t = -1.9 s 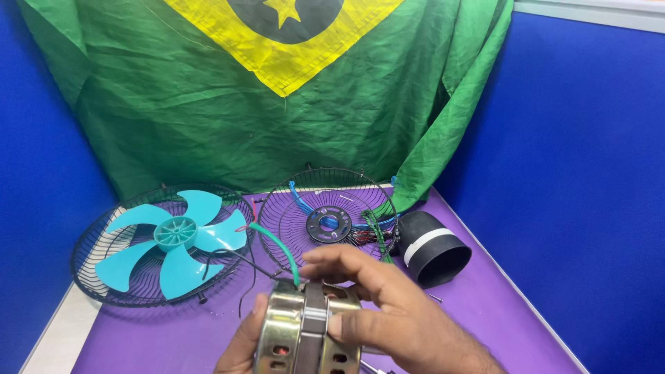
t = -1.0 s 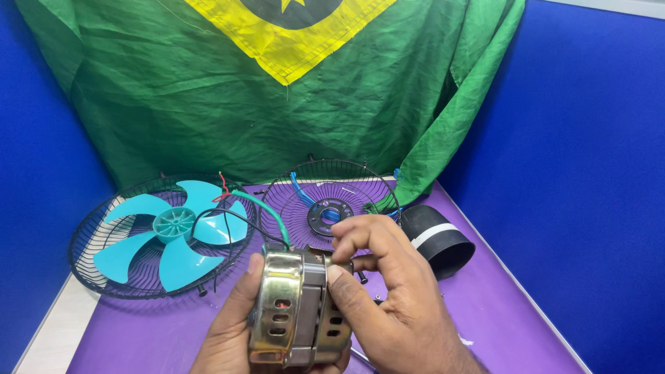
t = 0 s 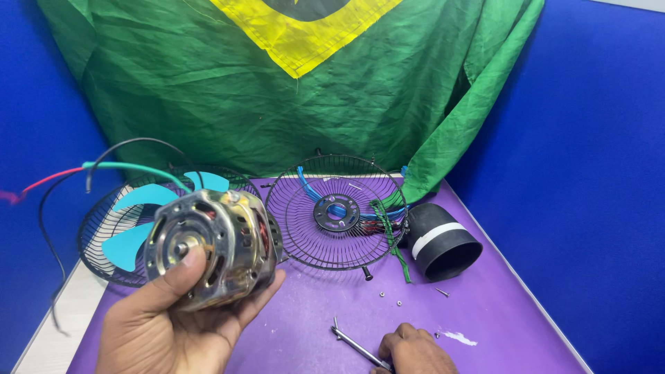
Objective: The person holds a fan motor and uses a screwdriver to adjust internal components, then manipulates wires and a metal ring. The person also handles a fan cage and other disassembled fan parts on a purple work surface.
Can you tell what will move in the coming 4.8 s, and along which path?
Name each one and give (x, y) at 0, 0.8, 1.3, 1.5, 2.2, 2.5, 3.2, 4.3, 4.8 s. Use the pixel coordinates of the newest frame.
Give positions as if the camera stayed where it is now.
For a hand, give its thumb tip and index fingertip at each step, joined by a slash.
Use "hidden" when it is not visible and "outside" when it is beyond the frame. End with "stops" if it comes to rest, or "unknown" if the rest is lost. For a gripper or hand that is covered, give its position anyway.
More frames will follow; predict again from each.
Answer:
metal fan motor with wires: (213, 249) (248, 275) (302, 253) (287, 271) (280, 310) (240, 297) (217, 289) (214, 292) (216, 299)
black-handled screwdriver: (376, 360) (332, 315) (371, 266) (373, 285) (362, 293) (395, 317) (345, 294) (345, 290) (348, 304)
left hand: (193, 257)/(208, 220) (287, 302)/(217, 252) (202, 255)/(245, 234) (238, 228)/(268, 233) (240, 271)/(282, 280) (197, 263)/(239, 257) (168, 259)/(221, 245) (169, 263)/(210, 256) (175, 268)/(214, 261)
right hand: outside/(386, 355) (309, 260)/(274, 268) (317, 268)/(314, 250) (297, 304)/(312, 234) (292, 332)/(335, 228) (360, 310)/(354, 301) (361, 326)/(357, 294) (382, 312)/(369, 291) (380, 324)/(368, 319)

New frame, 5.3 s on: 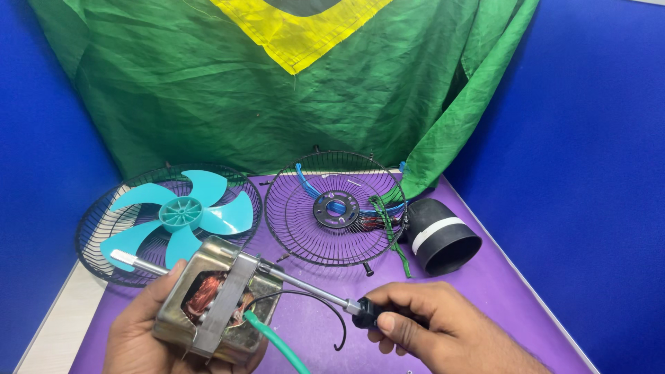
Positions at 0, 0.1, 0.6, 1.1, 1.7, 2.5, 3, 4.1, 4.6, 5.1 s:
metal fan motor with wires: (220, 301) (220, 302) (221, 304) (223, 307) (224, 308) (229, 302) (243, 305) (254, 317) (253, 309) (257, 309)
black-handled screwdriver: (356, 309) (359, 314) (359, 323) (360, 325) (364, 311) (366, 312) (349, 324) (358, 307) (352, 312) (357, 317)
left hand: (175, 265)/(212, 261) (178, 268)/(214, 266) (177, 275)/(216, 272) (185, 272)/(223, 273) (186, 270)/(226, 271) (194, 259)/(236, 260) (216, 261)/(248, 268) (221, 278)/(260, 283) (218, 265)/(259, 270) (221, 262)/(266, 270)
right hand: (376, 327)/(358, 323) (371, 352)/(370, 295) (359, 357)/(362, 312) (359, 352)/(355, 323) (355, 342)/(360, 306) (353, 328)/(357, 306) (356, 330)/(362, 355) (351, 313)/(351, 308) (348, 312)/(359, 329) (355, 310)/(360, 342)

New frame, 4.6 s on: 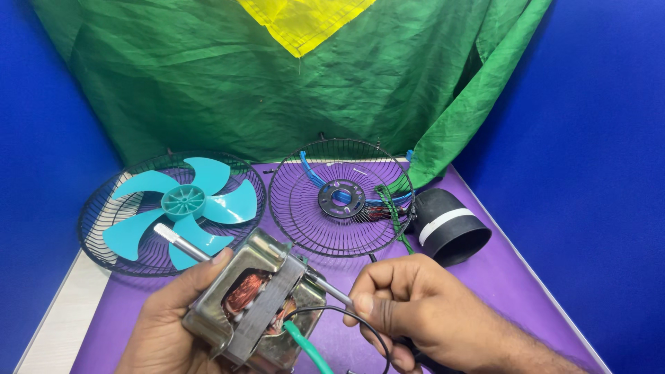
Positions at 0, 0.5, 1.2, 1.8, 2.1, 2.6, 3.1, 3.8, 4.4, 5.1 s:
metal fan motor with wires: (256, 302) (259, 303) (255, 319) (194, 262) (213, 253) (223, 270) (177, 307) (201, 325) (224, 288) (263, 269)
black-handled screwdriver: (359, 308) (364, 313) (345, 330) (414, 295) (386, 299) (351, 273) (335, 324) (344, 308) (326, 306) (326, 306)
long steel bolt: hidden hidden hidden hidden (349, 361) (349, 361) (349, 361) (349, 361) (336, 324) (320, 277)
left hand: (220, 258)/(261, 263) (222, 255)/(269, 263) (222, 274)/(266, 280) (148, 238)/(212, 222) (164, 246)/(203, 227) (180, 250)/(228, 242) (130, 279)/(173, 272) (165, 297)/(205, 291) (193, 292)/(223, 256) (249, 259)/(268, 249)
right hand: (354, 308)/(365, 325) (362, 306)/(367, 339) (360, 335)/(353, 366) (399, 260)/(378, 275) (360, 295)/(351, 295) (329, 294)/(336, 286) (341, 350)/(337, 312) (349, 334)/(344, 308) (337, 334)/(331, 324) (331, 253)/(319, 261)

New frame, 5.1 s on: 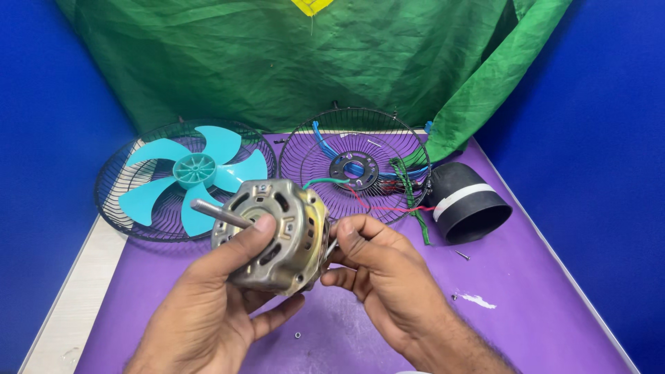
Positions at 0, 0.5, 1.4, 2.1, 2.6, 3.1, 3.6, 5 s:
metal fan motor with wires: (272, 237) (249, 222) (244, 222) (221, 228) (232, 234) (213, 288) (234, 289) (235, 277)
long steel bolt: (330, 247) (308, 208) (271, 243) (283, 244) hidden hidden hidden hidden
left hand: (258, 226)/(279, 217) (176, 208)/(263, 198) (205, 209)/(251, 201) (220, 243)/(227, 187) (215, 267)/(239, 189) (210, 295)/(251, 225) (237, 302)/(277, 244) (249, 289)/(288, 244)
right hand: (343, 224)/(331, 232) (342, 213)/(321, 206) (297, 246)/(296, 222) (303, 256)/(300, 231) (309, 252)/(310, 218) (305, 287)/(298, 262) (320, 279)/(322, 270) (320, 269)/(332, 270)

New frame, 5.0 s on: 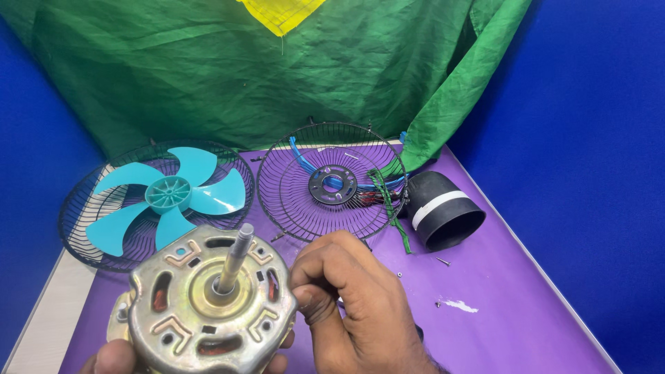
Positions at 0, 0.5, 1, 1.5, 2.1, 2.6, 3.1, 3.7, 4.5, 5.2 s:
metal fan motor with wires: (208, 303) (186, 304) (138, 326) (169, 310) (204, 303) (209, 304) (225, 317) (223, 327) (188, 296) (173, 288)
small steel nut: (399, 274) (399, 274) (399, 274) (391, 280) (274, 269) (262, 289) hidden hidden (259, 273) hidden
left hand: (221, 315)/(263, 264) (161, 313)/(217, 259) (45, 351)/(129, 291) (94, 331)/(160, 276) (123, 325)/(210, 249) (126, 328)/(222, 262) (132, 342)/(224, 294) (142, 357)/(222, 315) (95, 321)/(201, 250) (63, 304)/(204, 234)
right hand: (293, 289)/(305, 290) (315, 279)/(318, 268) (397, 287)/(402, 278) (399, 281)/(397, 275) (301, 279)/(297, 266) (291, 302)/(290, 286) (306, 313)/(303, 312) (307, 314)/(304, 328) (296, 280)/(285, 291) (312, 277)/(283, 281)

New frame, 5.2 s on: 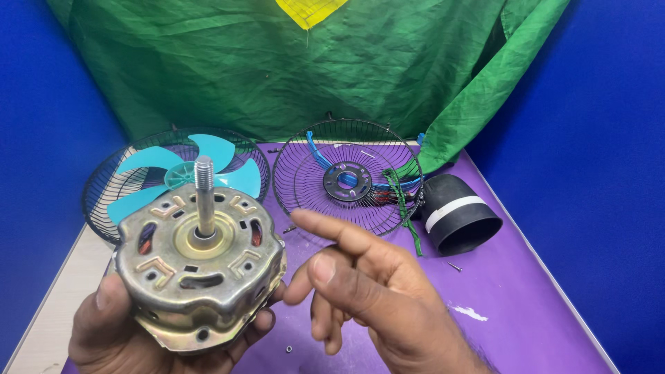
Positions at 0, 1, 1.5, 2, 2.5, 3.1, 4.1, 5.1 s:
metal fan motor with wires: (199, 268) (191, 267) (195, 272) (195, 271) (210, 272) (261, 255) (184, 263) (186, 265)
black-handled screwdriver: (314, 278) (314, 278) (314, 278) (314, 278) (314, 278) hidden (339, 264) (335, 263)
long steel bolt: hidden hidden hidden hidden hidden (304, 240) hidden (193, 234)
small steel nut: hidden hidden hidden hidden hidden (304, 240) hidden (179, 233)
left hand: (101, 274)/(230, 218) (90, 274)/(227, 219) (93, 278)/(224, 220) (89, 277)/(230, 221) (105, 280)/(224, 215) (207, 243)/(264, 226) (122, 238)/(192, 221) (128, 238)/(200, 222)
right hand: (336, 268)/(306, 270) (377, 218)/(348, 280) (371, 223)/(341, 283) (326, 252)/(316, 287) (296, 294)/(288, 245) (303, 275)/(308, 226) (342, 292)/(348, 251) (338, 287)/(341, 252)

